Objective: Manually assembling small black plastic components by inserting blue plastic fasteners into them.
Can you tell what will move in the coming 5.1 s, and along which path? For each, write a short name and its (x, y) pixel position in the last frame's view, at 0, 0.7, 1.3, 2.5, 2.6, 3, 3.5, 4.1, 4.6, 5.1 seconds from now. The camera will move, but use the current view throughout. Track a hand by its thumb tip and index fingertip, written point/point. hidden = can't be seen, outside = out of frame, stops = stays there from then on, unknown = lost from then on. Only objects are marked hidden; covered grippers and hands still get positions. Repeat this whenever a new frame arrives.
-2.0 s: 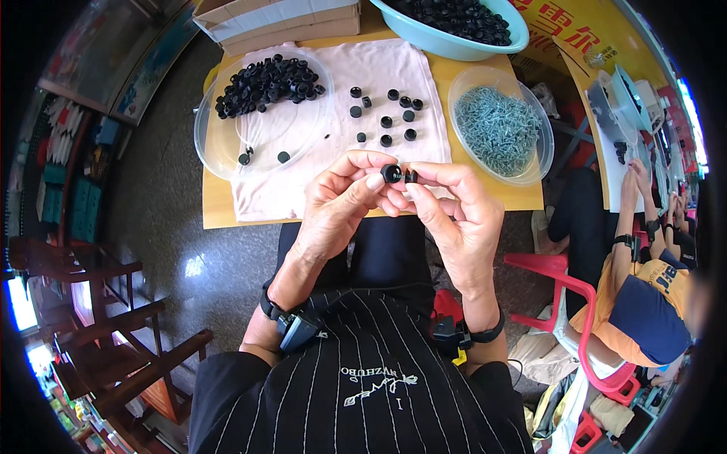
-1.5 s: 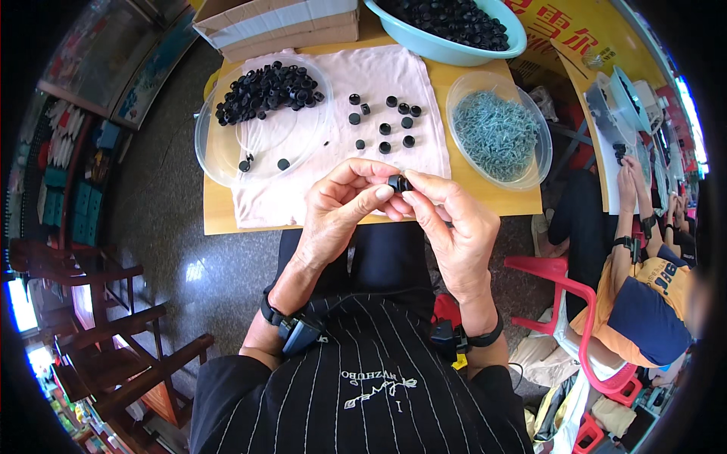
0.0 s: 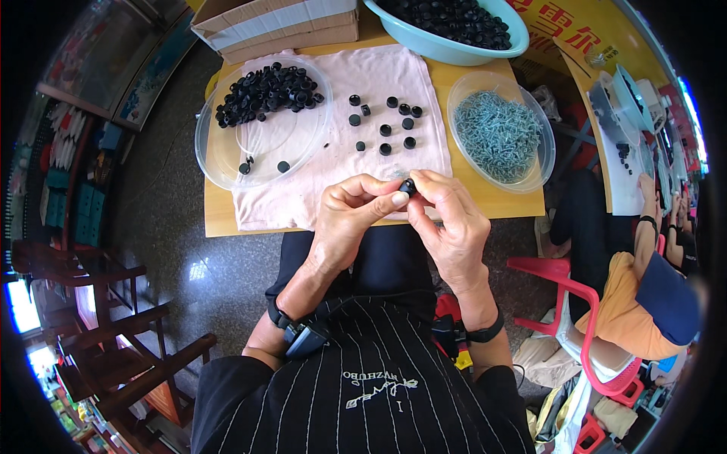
black plastic cap: (407, 187) (440, 83) hidden hidden hidden hidden hidden hidden hidden hidden
small black plastic insert: (360, 145) (364, 148) (366, 150) (423, 192) (422, 192) (422, 190) (420, 188) (417, 190) (418, 191) (427, 179)
blue plastic fastener: hidden hidden hidden hidden hidden hidden (394, 172) (410, 184) hidden hidden
left hand: (395, 200)/(398, 187) (374, 163)/(369, 144) (367, 164)/(364, 151) (383, 180)/(383, 174) (383, 178)/(383, 172) (384, 186)/(384, 179) (378, 187)/(383, 169) (401, 193)/(400, 184) (407, 204)/(411, 186) (383, 161)/(376, 146)
right hand: (412, 199)/(417, 176) (435, 102)/(440, 83) (436, 104)/(435, 96) (429, 198)/(432, 192) (429, 197)/(431, 191) (429, 197)/(427, 191) (424, 197)/(426, 187) (430, 192)/(419, 180) (428, 193)/(419, 183) (432, 187)/(427, 175)

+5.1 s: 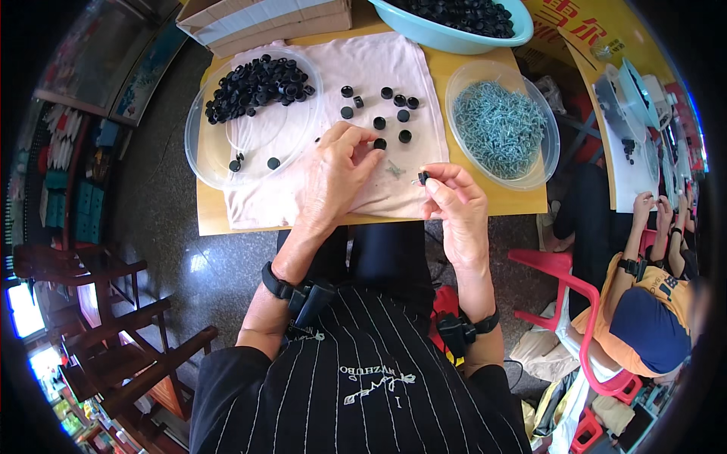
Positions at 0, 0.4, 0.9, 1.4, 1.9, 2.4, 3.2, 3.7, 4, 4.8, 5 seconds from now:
small black plastic insert: (423, 177) (414, 179) (434, 182) (431, 183) (410, 193) (409, 194) hidden hidden hidden hidden hidden
black plastic cap: (379, 144) (400, 170) (401, 191) (392, 189) (391, 195) (400, 195) (409, 198) (408, 198) (413, 194) (473, 11) hidden
blue plastic fastener: hidden hidden (424, 182) (424, 185) (403, 194) hidden hidden hidden hidden hidden hidden
left hand: (378, 155)/(371, 139) (397, 181)/(395, 157) (393, 199)/(399, 172) (389, 202)/(392, 176) (372, 197)/(388, 175) (387, 202)/(395, 180) (393, 207)/(401, 185) (395, 207)/(397, 188) (400, 206)/(404, 189) (368, 175)/(374, 162) (372, 186)/(379, 172)
right hand: (429, 184)/(424, 170) (418, 187)/(418, 169) (449, 191)/(436, 172) (447, 194)/(433, 172) (417, 206)/(422, 183) (420, 210)/(420, 189) (422, 201)/(420, 184) (411, 210)/(418, 187) (419, 203)/(423, 182) (475, 21)/(485, 14) (458, 10)/outside

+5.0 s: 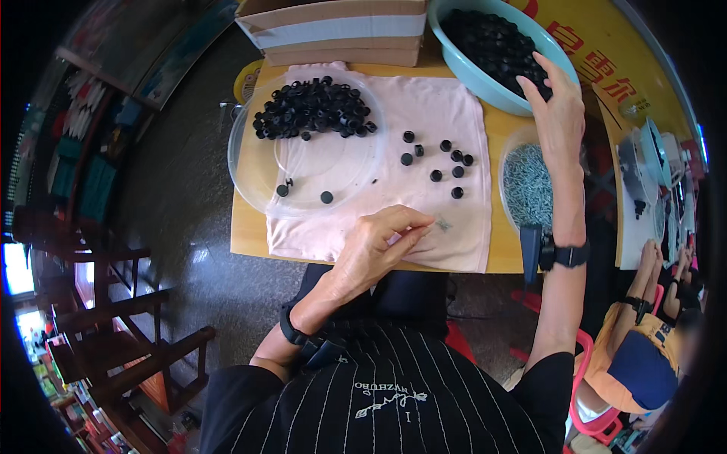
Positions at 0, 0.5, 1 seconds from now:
left hand: (420, 234)/(428, 221) (309, 142)/(311, 129) (280, 137)/(279, 99)
right hand: (526, 75)/(533, 63) (420, 150)/(425, 137) (359, 136)/(357, 103)

